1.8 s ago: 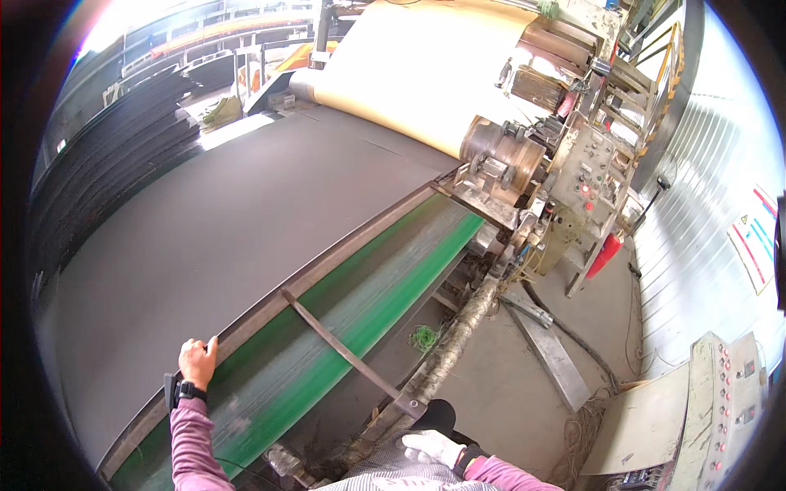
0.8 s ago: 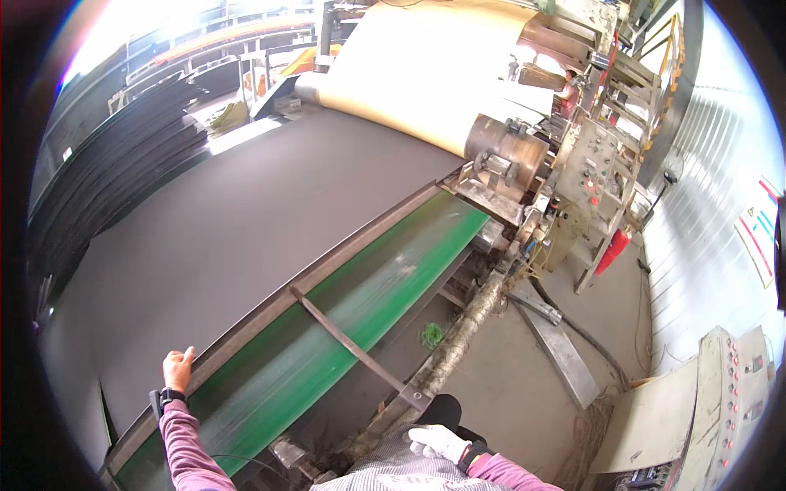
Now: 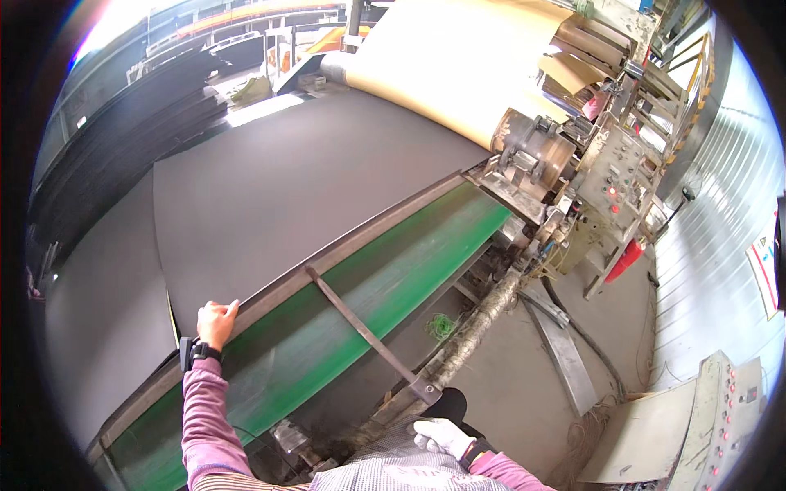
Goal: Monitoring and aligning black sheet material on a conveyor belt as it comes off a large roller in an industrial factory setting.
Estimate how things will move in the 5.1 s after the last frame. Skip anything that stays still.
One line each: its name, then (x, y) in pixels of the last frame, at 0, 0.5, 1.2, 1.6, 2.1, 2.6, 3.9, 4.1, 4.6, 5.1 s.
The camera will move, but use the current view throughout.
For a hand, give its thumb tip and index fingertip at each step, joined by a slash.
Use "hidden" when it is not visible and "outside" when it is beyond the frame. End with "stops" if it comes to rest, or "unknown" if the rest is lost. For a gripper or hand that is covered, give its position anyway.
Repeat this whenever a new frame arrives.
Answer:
large black sheet: (301, 190) (399, 130) (399, 130) (399, 130) (399, 130) hidden hidden hidden hidden hidden
large black sheet: (104, 307) (121, 312) (176, 263) (212, 239) (250, 215) (252, 212) (395, 189) (349, 199) (443, 124) (443, 124)
large black sheet: hidden hidden hidden hidden hidden (55, 334) (55, 334) (55, 334) (55, 334) (186, 245)
left hand: (235, 301)/(229, 311) (225, 286)/(210, 278) (265, 278)/(253, 275) (159, 332)/(159, 338) (214, 322)/(206, 331) (291, 264)/(277, 272) (250, 285)/(255, 281) (261, 293)/(265, 290) (264, 261)/(250, 249) (192, 317)/(172, 314)
right hand: (418, 424)/(414, 429) (424, 424)/(419, 430) (418, 425)/(413, 430) (419, 425)/(414, 431) (418, 425)/(415, 432) (418, 431)/(413, 435) outside (447, 489)/(418, 487) (421, 426)/(418, 434) (421, 424)/(416, 432)

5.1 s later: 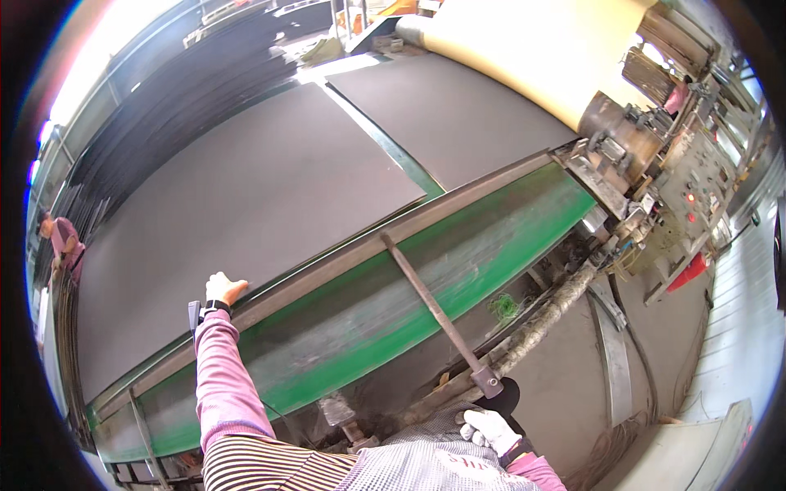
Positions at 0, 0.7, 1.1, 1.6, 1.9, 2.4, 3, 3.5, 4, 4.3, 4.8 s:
large black sheet: (239, 209) (294, 181) (328, 172) (337, 171) (342, 161) (373, 151) (413, 134) stops
large black sheet: hidden hidden hidden (95, 297) (95, 297) (95, 297) (95, 297) (197, 236) (248, 204) (273, 196) (314, 174)
left hand: (244, 281)/(222, 277) (184, 308)/(184, 315) (269, 284)/(258, 293) (371, 229)/(358, 225) (266, 278)/(269, 265) (296, 275)/(295, 265) (337, 226)/(324, 215) (202, 317)/(189, 315) (276, 270)/(270, 280) (220, 290)/(218, 290) (270, 281)/(258, 290)

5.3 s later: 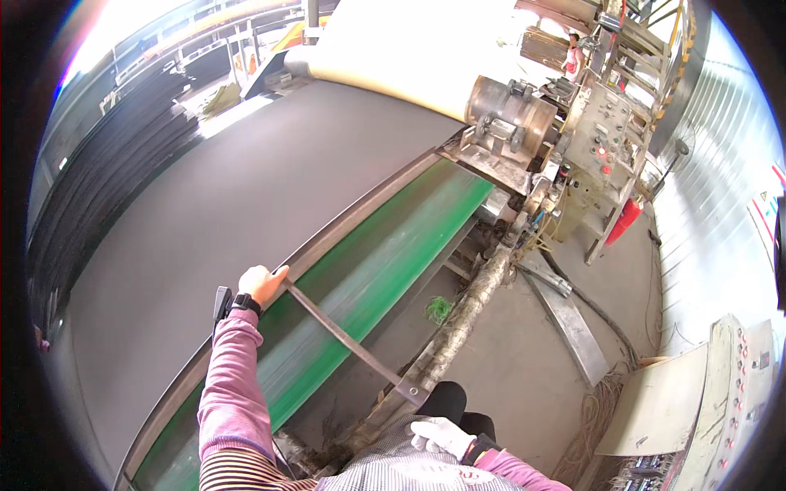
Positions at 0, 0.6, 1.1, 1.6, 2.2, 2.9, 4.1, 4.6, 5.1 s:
large black sheet: (233, 215) (237, 213) (205, 239) (280, 191) (290, 171) (290, 171) hidden hidden hidden
large black sheet: hidden hidden hidden hidden (122, 330) (168, 273) (214, 219) (226, 214) (242, 207)
left hand: (284, 266)/(266, 280) (187, 357)/(188, 342) (229, 316)/(216, 322) (247, 300)/(241, 290) (207, 315)/(193, 313) (192, 353)/(188, 359) (265, 284)/(247, 281) (193, 346)/(192, 343) (214, 302)/(217, 299)
right hand: (415, 425)/(410, 431) (414, 421)/(415, 429) (427, 418)/(429, 426) (422, 419)/(419, 424) stops

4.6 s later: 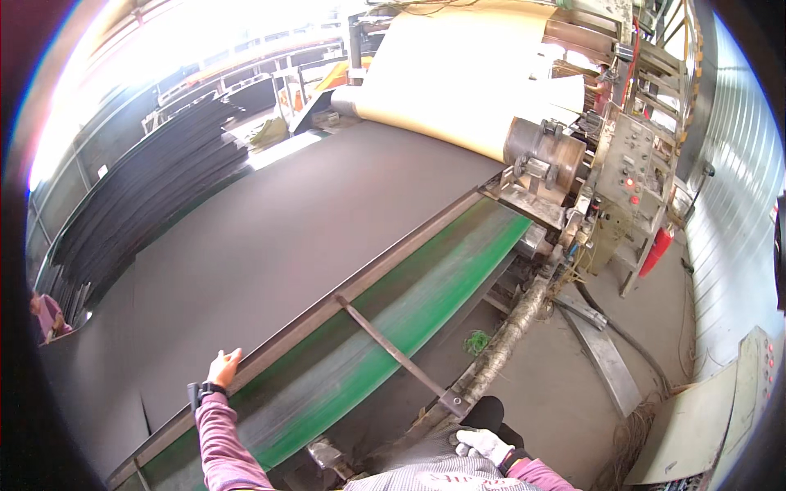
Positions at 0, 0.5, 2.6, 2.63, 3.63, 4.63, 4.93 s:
large black sheet: (295, 233) (310, 229) (416, 156) (416, 156) hidden hidden hidden
large black sheet: (92, 387) (92, 387) (259, 262) (258, 260) (285, 245) (322, 227) (325, 227)
left hand: (239, 354)/(237, 352) (267, 315)/(269, 314) (205, 364)/(203, 372) (205, 365)/(203, 374) (297, 322)/(298, 307) (247, 354)/(249, 343) (298, 321)/(284, 325)

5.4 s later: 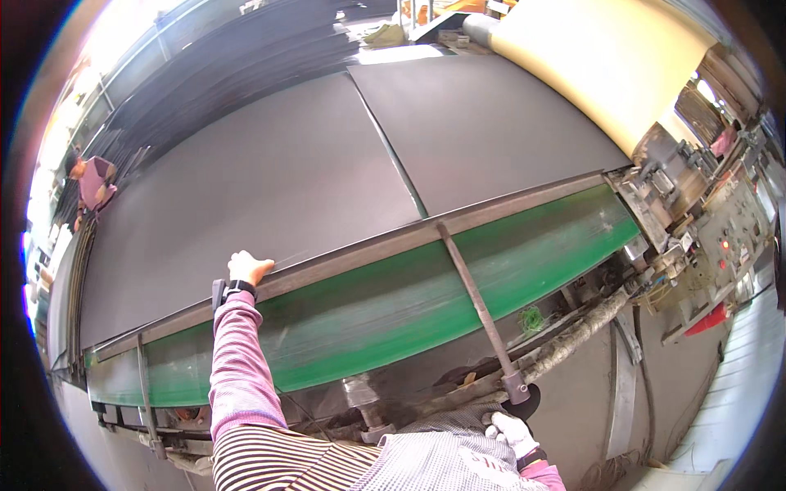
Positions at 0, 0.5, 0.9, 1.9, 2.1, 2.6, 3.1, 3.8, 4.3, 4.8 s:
large black sheet: (239, 196) (299, 176) (334, 169) (401, 150) (399, 144) (413, 144) (447, 137) (476, 128) stops
large black sheet: hidden hidden hidden hidden (122, 240) (122, 240) (122, 240) (122, 240) (280, 179) (331, 170)
left hand: (270, 259)/(250, 253) (368, 230)/(348, 224) (236, 257)/(231, 266) (449, 210)/(425, 217) (413, 218)/(416, 209) (328, 243)/(320, 244) (303, 254)/(307, 242) (358, 217)/(350, 210) (294, 241)/(275, 232) (290, 233)/(290, 227)

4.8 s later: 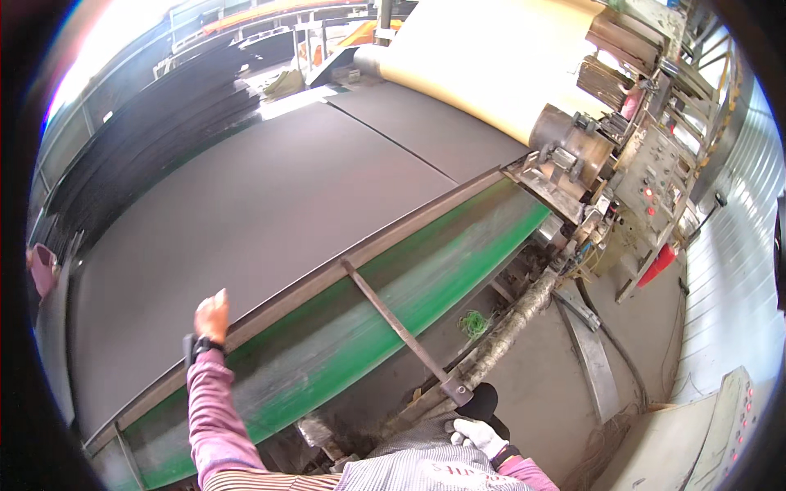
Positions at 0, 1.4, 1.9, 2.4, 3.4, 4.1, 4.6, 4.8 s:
large black sheet: (239, 233) (311, 201) (311, 201) (311, 201) (311, 201) (311, 201) (311, 201) hidden
large black sheet: hidden (74, 360) (74, 360) (74, 360) (196, 262) (256, 220) (282, 199) (294, 192)
left hand: (222, 298)/(220, 293) (456, 313)/(449, 310) outside (398, 345)/(397, 342) (251, 307)/(239, 314) (187, 326)/(188, 328) (264, 300)/(258, 307) (308, 275)/(297, 283)

